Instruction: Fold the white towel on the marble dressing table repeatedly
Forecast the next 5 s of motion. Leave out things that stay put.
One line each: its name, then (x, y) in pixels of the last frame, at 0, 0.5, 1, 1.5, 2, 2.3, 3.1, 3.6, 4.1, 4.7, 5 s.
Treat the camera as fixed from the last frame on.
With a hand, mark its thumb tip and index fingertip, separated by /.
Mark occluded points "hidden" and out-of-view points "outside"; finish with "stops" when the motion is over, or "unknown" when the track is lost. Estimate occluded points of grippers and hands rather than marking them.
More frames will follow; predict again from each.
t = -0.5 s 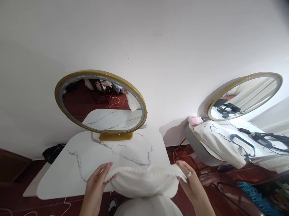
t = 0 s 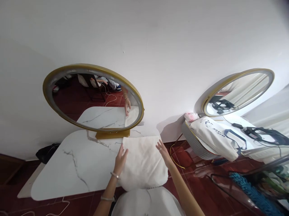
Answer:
white scalloped towel: (143, 162) (142, 161) (143, 158) (142, 154) (145, 153) (143, 151) (143, 158) (144, 145) (143, 147) (144, 149) (142, 156)
left hand: (127, 148)/(124, 144) (127, 146)/(127, 145) (130, 145)/(129, 140) (137, 137)/(133, 131) (140, 144)/(139, 136) (137, 141)/(142, 136) (136, 162)/(138, 153) (130, 148)/(124, 143) (130, 159)/(128, 160) (138, 148)/(138, 141) (134, 157)/(135, 149)
right hand: (157, 146)/(156, 142) (156, 149)/(156, 144) (155, 144)/(156, 138) (137, 138)/(138, 131) (149, 143)/(149, 136) (146, 140)/(147, 133) (148, 158)/(148, 147) (150, 144)/(151, 139) (150, 144)/(151, 140) (150, 151)/(152, 143) (149, 158)/(150, 148)

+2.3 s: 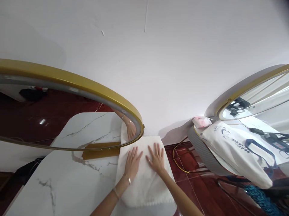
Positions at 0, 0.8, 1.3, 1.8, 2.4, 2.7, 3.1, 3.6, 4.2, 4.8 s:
white scalloped towel: (144, 172) (144, 184) (145, 163) (144, 169) (145, 170) (143, 182) (141, 184) (122, 188) (108, 195) (77, 200)
left hand: (136, 158)/(142, 151) (135, 190)/(137, 177) (128, 170)/(120, 162) (127, 192)/(125, 189) (137, 171)/(137, 160) (133, 183)/(134, 172) (131, 163)/(130, 154) (114, 166)/(108, 157) (111, 198)/(109, 182) (80, 205)/(80, 188)
right hand: (147, 156)/(149, 146) (151, 183)/(151, 169) (152, 162)/(154, 154) (153, 163)/(154, 156) (153, 172)/(155, 160) (152, 183)/(153, 170) (150, 167)/(153, 156) (130, 166)/(132, 154) (118, 169)/(118, 156) (94, 172)/(93, 160)

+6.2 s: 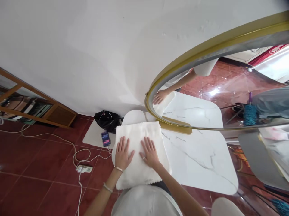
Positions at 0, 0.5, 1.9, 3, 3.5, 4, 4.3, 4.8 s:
white scalloped towel: (139, 154) (140, 139) (172, 159) (171, 150) (189, 155) (213, 164) outside (283, 94)
left hand: (134, 149)/(130, 137) (135, 136)/(132, 128) (160, 160)/(163, 153) (156, 149)/(153, 141) (177, 164)/(182, 161) (198, 178)/(206, 161) unknown
right hand: (142, 150)/(142, 140) (142, 144)/(142, 134) (173, 165)/(177, 158) (171, 161)/(174, 156) unknown

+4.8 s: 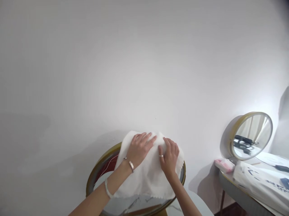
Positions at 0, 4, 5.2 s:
white scalloped towel: (148, 166) (170, 202) outside
right hand: (161, 147)/(164, 139) outside/(177, 212) outside

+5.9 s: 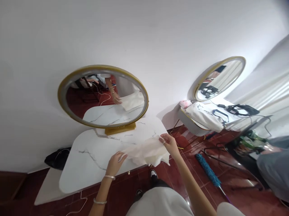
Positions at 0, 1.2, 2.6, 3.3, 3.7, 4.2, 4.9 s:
white scalloped towel: (145, 152) (164, 153) (149, 136) (149, 133) (150, 129) (152, 136) (150, 141)
left hand: (128, 154)/(128, 156) (135, 155)/(134, 157) (140, 121)/(137, 121) (144, 129)/(148, 125) (149, 131)/(146, 125) (152, 144)/(149, 136) (148, 148)/(145, 141)
right hand: (159, 138)/(160, 138) (196, 144)/(199, 143) (144, 122)/(145, 117) (151, 130)/(151, 123) (155, 126)/(155, 122) (158, 141)/(159, 132) (156, 150)/(155, 140)

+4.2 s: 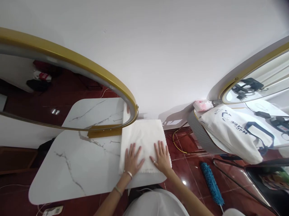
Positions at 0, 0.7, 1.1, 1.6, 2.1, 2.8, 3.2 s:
white scalloped towel: (144, 147) (140, 154) (141, 159) (115, 166) (113, 165) (73, 174) (86, 168)
left hand: (142, 158)/(141, 147) (135, 163)/(134, 153) (132, 142)/(128, 133) (110, 148)/(105, 139) (118, 178)/(116, 160) (76, 182)/(77, 166) (87, 180)/(88, 164)
right hand: (151, 155)/(154, 143) (146, 167)/(146, 155) (142, 142)/(146, 133) (115, 148)/(117, 137) (116, 148)/(116, 138) (83, 157)/(79, 150) (96, 176)/(93, 167)

